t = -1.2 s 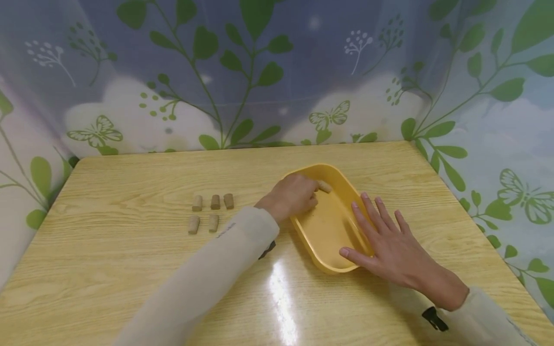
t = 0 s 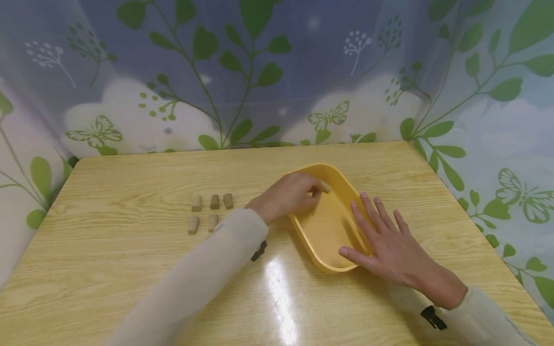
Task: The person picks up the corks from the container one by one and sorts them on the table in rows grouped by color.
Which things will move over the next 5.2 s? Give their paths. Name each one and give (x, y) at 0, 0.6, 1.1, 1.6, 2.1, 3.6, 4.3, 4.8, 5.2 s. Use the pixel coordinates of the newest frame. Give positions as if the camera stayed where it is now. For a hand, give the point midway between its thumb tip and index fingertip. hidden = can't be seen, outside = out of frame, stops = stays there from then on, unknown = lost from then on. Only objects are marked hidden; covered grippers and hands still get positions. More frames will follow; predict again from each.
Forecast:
brown cork: hidden (317, 192) (298, 189) (270, 186) (248, 195) (229, 219) stops
left hand: (320, 192) (319, 196) (301, 191) (274, 187) (253, 195) (234, 218) (235, 219) (235, 218) (238, 212)

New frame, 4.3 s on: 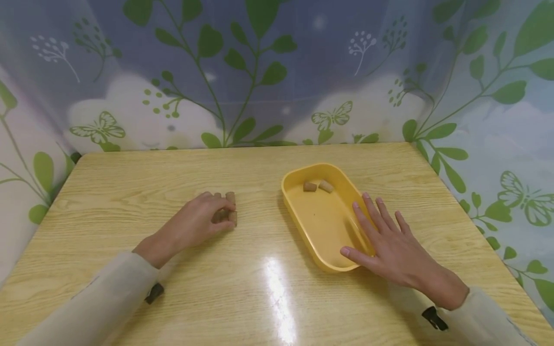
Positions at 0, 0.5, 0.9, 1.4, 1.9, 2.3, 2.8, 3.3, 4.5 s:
left hand: (237, 217) (237, 216) (240, 210) (250, 201) (265, 194) (277, 189) (293, 189) (308, 187) (318, 187)

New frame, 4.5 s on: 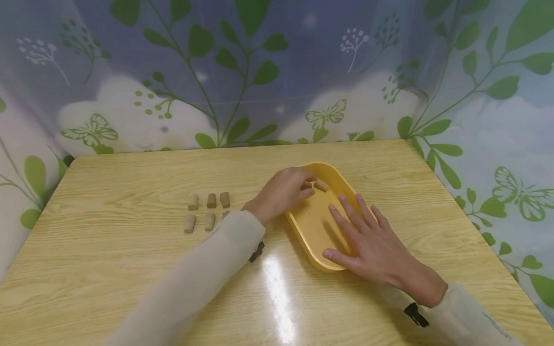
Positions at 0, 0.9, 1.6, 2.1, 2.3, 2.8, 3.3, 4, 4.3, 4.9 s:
dark brown cork: (306, 185) (307, 188) (308, 193) (308, 195) (312, 193) (315, 190) (303, 190) (266, 194) (254, 197) (229, 206)
left hand: (313, 186) (308, 186) (308, 192) (309, 197) (314, 196) (315, 190) (303, 189) (267, 194) (255, 196) (231, 204)

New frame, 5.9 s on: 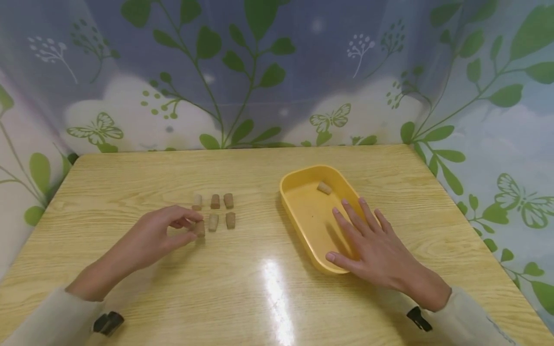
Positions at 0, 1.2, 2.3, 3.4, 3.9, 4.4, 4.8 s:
dark brown cork: (199, 229) (187, 251) stops
left hand: (204, 225) (193, 246) (193, 238) (238, 212) (265, 197) (291, 188) (304, 185)

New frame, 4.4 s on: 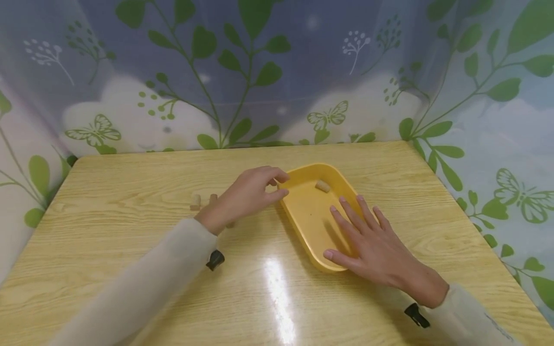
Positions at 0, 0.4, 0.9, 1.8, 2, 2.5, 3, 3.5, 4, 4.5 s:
left hand: (289, 186) (302, 183) (314, 181) (322, 183) (321, 188) (320, 190) (321, 190) (323, 190) (322, 190) (328, 188)

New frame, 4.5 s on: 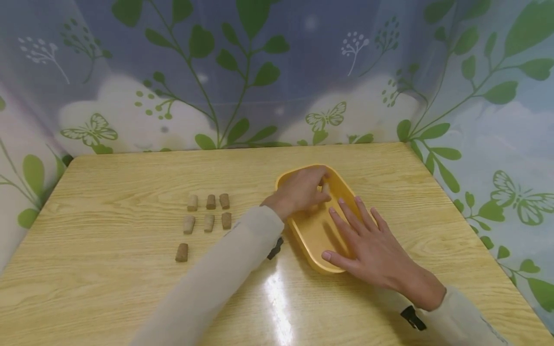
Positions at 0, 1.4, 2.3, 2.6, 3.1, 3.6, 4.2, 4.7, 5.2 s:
light tan cork: (325, 189) (305, 190) (258, 199) (246, 203) (223, 217) (209, 228) (205, 244) stops
left hand: (326, 189) (307, 188) (263, 198) (250, 202) (227, 212) (216, 225) (212, 239) (211, 246) (211, 245)

